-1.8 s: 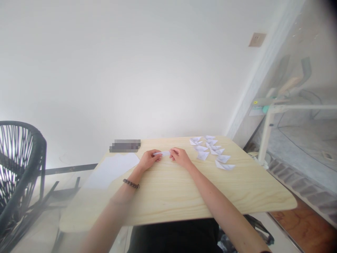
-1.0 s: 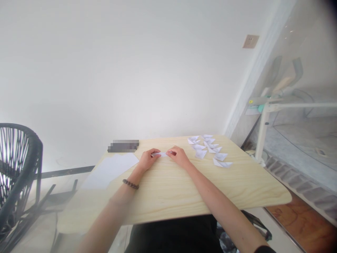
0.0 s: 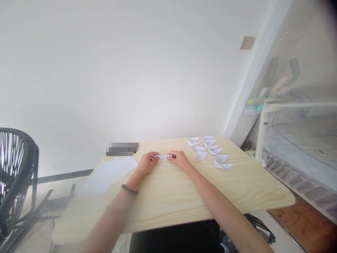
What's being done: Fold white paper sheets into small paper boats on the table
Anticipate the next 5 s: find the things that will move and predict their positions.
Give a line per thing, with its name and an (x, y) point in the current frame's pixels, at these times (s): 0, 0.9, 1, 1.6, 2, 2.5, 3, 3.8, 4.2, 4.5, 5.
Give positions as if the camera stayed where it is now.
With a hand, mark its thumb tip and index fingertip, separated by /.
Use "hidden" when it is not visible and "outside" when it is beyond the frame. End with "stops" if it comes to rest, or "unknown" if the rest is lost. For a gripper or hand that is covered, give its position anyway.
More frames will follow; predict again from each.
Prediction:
left hand: (158, 158)/(160, 156) (159, 159)/(160, 159) (159, 159)/(160, 160) (158, 160)/(160, 159) (161, 161)/(164, 161) (162, 162)/(162, 160) (160, 159)/(159, 161) (161, 161)/(163, 158) (163, 162)/(163, 160) (164, 162)/(164, 159) (164, 162)/(163, 162)

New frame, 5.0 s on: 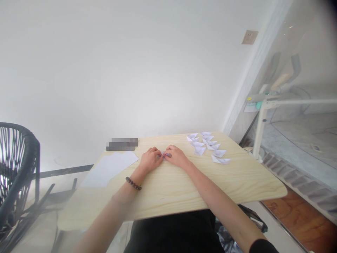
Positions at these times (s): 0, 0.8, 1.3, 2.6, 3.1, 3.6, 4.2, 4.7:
left hand: (163, 157)/(162, 157) (164, 157)/(163, 155) (163, 156)/(162, 155) (155, 154)/(159, 155) (156, 153)/(159, 151) (155, 153)/(157, 154) (157, 155)/(157, 152) (158, 156)/(160, 153)

